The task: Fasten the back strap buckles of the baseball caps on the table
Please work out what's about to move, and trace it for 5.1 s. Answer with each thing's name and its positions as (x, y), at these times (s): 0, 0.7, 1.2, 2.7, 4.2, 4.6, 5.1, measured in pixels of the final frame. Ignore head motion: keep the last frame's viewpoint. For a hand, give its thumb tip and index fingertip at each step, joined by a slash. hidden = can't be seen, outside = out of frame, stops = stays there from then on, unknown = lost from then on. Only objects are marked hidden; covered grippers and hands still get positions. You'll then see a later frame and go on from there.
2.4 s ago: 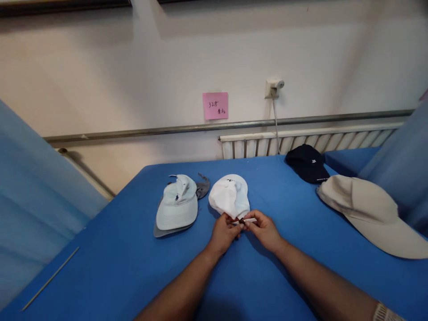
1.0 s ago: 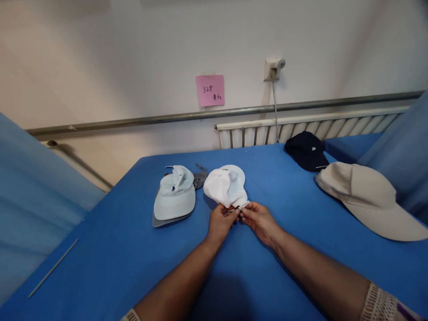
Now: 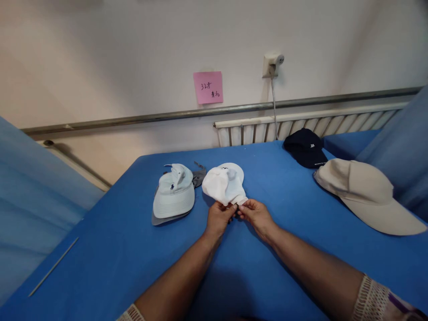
white CK baseball cap: (224, 184) (225, 184) (226, 185) (221, 186) (233, 191) (238, 192) (239, 195)
left hand: (239, 205)/(234, 204) (238, 205)/(231, 205) (241, 207)/(237, 210) (199, 195)/(195, 193) (201, 192)/(198, 186) (217, 200)/(212, 195) (220, 204)/(218, 206)
right hand: (238, 207)/(240, 208) (241, 204)/(243, 205) (239, 205)/(240, 206) (254, 192)/(256, 187) unknown

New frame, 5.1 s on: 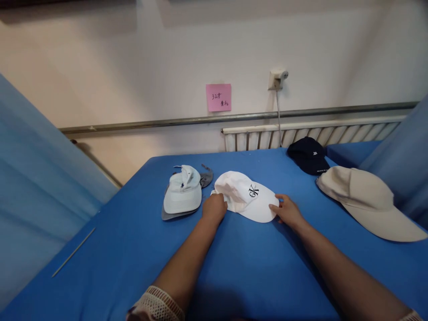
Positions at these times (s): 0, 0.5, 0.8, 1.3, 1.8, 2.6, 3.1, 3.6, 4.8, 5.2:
white CK baseball cap: (243, 195) (244, 194) (245, 185) (254, 179) (250, 178) (248, 172) (262, 161) (273, 153) (277, 156) (277, 156)
left hand: (226, 203)/(224, 204) (222, 201)/(222, 203) (218, 191)/(219, 190) (232, 197)/(230, 196) (248, 200)/(242, 195) (249, 203)/(245, 196) (251, 206)/(250, 202) (252, 207)/(250, 202) (239, 202)/(240, 196) (187, 184)/(178, 180)
right hand: (269, 206)/(274, 196) (271, 201)/(274, 196) (272, 200)/(273, 200) (268, 199)/(272, 202) (261, 201)/(262, 199) (267, 189)/(270, 190) unknown

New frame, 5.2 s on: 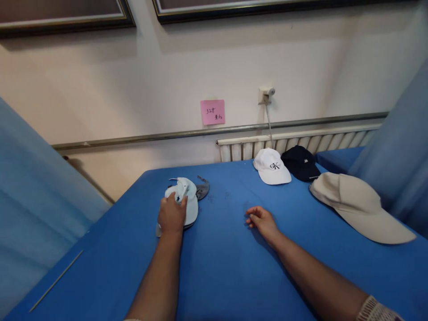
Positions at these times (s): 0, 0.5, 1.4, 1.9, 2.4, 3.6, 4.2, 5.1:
light blue baseball cap: (183, 198) (210, 190) (243, 203) (249, 196) (239, 192) (244, 194) stops
left hand: (184, 197)/(175, 193) (205, 200)/(206, 195) (227, 177)/(231, 172) (254, 228)/(253, 211) (228, 214)/(229, 204) (232, 216)/(233, 211) (232, 200)/(231, 201) (248, 228)/(247, 228)
right hand: (248, 215)/(248, 213) (262, 205)/(263, 203) (255, 208)/(258, 209) (258, 200)/(255, 206) (255, 209)/(254, 207) (255, 224)/(253, 220) (250, 221)/(249, 220) (254, 209)/(255, 210)

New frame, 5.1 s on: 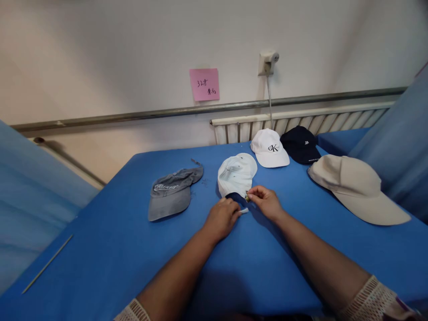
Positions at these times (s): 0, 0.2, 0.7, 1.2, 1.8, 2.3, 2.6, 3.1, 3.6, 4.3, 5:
left hand: (241, 213)/(240, 213) (236, 205)/(236, 206) (238, 205)/(238, 206) (239, 206)/(238, 207) (239, 207)/(239, 208) (238, 207)/(239, 207) (238, 207)/(239, 207) (237, 206)/(239, 205) (237, 206)/(238, 203) (236, 206)/(237, 204) (233, 206)/(234, 205)
right hand: (247, 195)/(248, 195) (247, 195)/(248, 194) (247, 194)/(249, 194) (246, 195)/(248, 195) (247, 194)/(248, 196) (246, 195)/(246, 197) (245, 196)/(246, 198) (244, 199)/(244, 201) (243, 202)/(243, 201) (244, 198)/(245, 198) (243, 208)/(239, 201)

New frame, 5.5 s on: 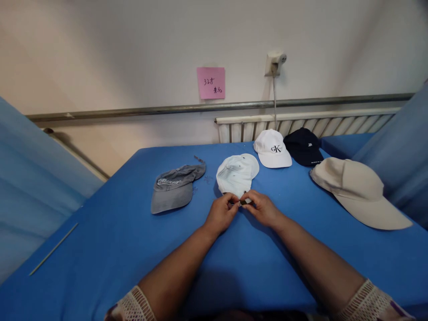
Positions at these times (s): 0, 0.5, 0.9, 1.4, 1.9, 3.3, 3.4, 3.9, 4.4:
right hand: (245, 206)/(240, 203) (243, 206)/(243, 202) (242, 207)/(242, 202) (253, 187)/(253, 193) (241, 202)/(245, 205) (243, 200)/(244, 198) stops

